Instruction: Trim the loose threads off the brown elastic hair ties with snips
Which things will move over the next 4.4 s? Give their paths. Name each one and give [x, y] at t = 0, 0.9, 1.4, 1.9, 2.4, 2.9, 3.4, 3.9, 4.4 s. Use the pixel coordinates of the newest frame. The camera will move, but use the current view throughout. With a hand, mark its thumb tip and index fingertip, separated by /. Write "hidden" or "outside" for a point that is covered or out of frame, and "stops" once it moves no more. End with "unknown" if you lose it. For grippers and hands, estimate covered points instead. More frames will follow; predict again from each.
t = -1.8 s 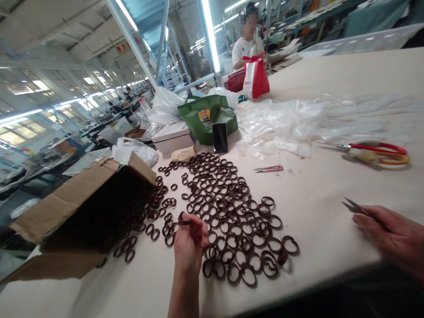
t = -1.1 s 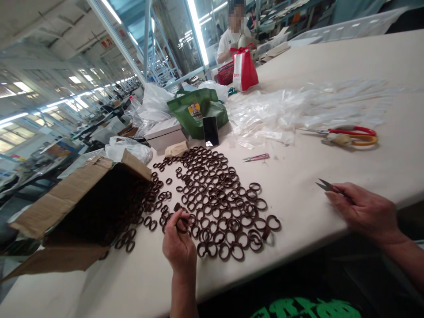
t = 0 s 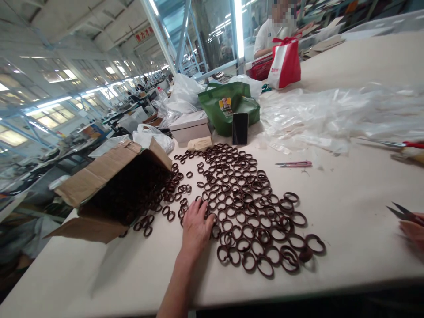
metal thread snips: hidden hidden hidden hidden [271, 252] [247, 260] [247, 261] [249, 261] [254, 251]
brown elastic hair tie: hidden [184, 230] [187, 226] [196, 223] [203, 238] [212, 255] [221, 256] [227, 259] [224, 257]
left hand: [209, 214]/[206, 202] [182, 225]/[179, 214] [192, 226]/[192, 224] [195, 230]/[194, 229] [205, 248]/[200, 245] [218, 266]/[212, 263] [225, 270]/[222, 267] [231, 272]/[230, 268] [227, 268]/[224, 267]

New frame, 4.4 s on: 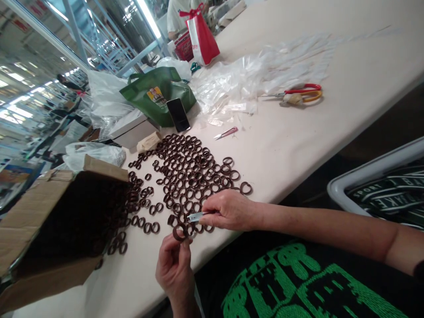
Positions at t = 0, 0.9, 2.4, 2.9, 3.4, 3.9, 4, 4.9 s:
metal thread snips: [199, 216] [195, 224] [199, 224] stops
right hand: [200, 223]/[212, 221] [195, 230]/[205, 227] [200, 230]/[207, 227] [201, 225]/[209, 233] [202, 229]/[208, 230] [201, 228]/[208, 233] [200, 229]/[207, 231] [201, 229]/[210, 226]

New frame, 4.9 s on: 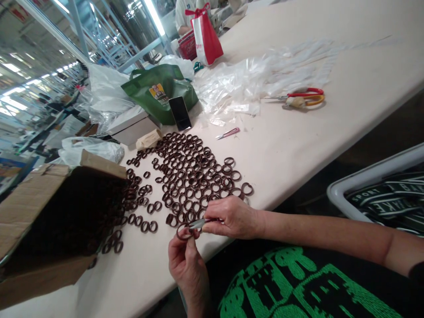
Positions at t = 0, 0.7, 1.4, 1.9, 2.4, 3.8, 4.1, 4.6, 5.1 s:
metal thread snips: [200, 223] [204, 220] [203, 223] [204, 222] [203, 215] [210, 216] [208, 222] [207, 223] [211, 210]
brown elastic hair tie: [185, 231] [184, 232] [186, 233] [190, 232] [187, 234] [189, 226] [191, 227] stops
left hand: [189, 235]/[186, 237] [189, 235]/[186, 238] [190, 236]/[187, 239] [197, 241]/[193, 240] [192, 238]/[189, 241] [192, 231]/[190, 229] [194, 232]/[192, 233] [200, 233]/[197, 231] [197, 231]/[195, 232]
right hand: [202, 229]/[211, 226] [205, 222]/[213, 231] [203, 225]/[215, 239] [202, 226]/[216, 239] [200, 218]/[213, 228] [209, 220]/[218, 221] [208, 229]/[219, 223] [206, 230]/[219, 225] [211, 211]/[221, 215]

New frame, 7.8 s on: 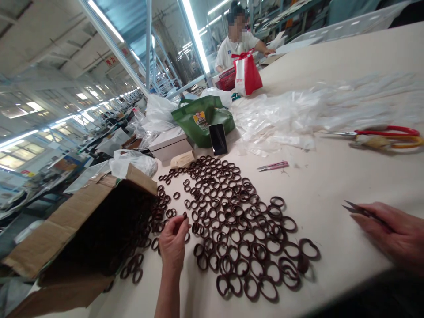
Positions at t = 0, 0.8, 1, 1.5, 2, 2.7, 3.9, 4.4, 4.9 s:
metal thread snips: hidden [277, 240] [249, 252] [250, 222] [327, 206] [330, 210] [266, 265] [270, 267] [269, 263]
brown elastic hair tie: [184, 217] [227, 260] [239, 267] [245, 241] hidden hidden hidden hidden hidden
brown elastic hair tie: hidden hidden hidden [173, 220] [171, 214] [185, 218] [250, 254] [258, 256] [261, 256]
left hand: [186, 219]/[183, 219] [221, 261]/[220, 259] [239, 268]/[235, 265] [240, 238]/[238, 237] [171, 216]/[173, 215] [185, 223]/[186, 221] [233, 258]/[230, 260] [238, 259]/[240, 259] [239, 260]/[241, 259]

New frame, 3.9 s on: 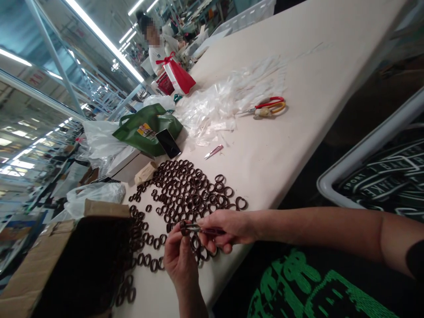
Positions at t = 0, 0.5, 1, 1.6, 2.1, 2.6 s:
metal thread snips: [201, 229] [206, 228] [207, 226] [208, 229] [207, 218] [251, 163]
brown elastic hair tie: [184, 227] [190, 226] [191, 225] [194, 226] [188, 231] [169, 235]
left hand: [185, 236]/[184, 238] [189, 234]/[191, 234] [190, 235]/[191, 233] [192, 237]/[193, 235] [188, 240]/[187, 239] [173, 238]/[174, 236]
right hand: [199, 224]/[205, 245] [199, 222]/[206, 243] [204, 219]/[209, 240] [202, 223]/[210, 242] [204, 215]/[213, 232] [250, 166]/[254, 172]

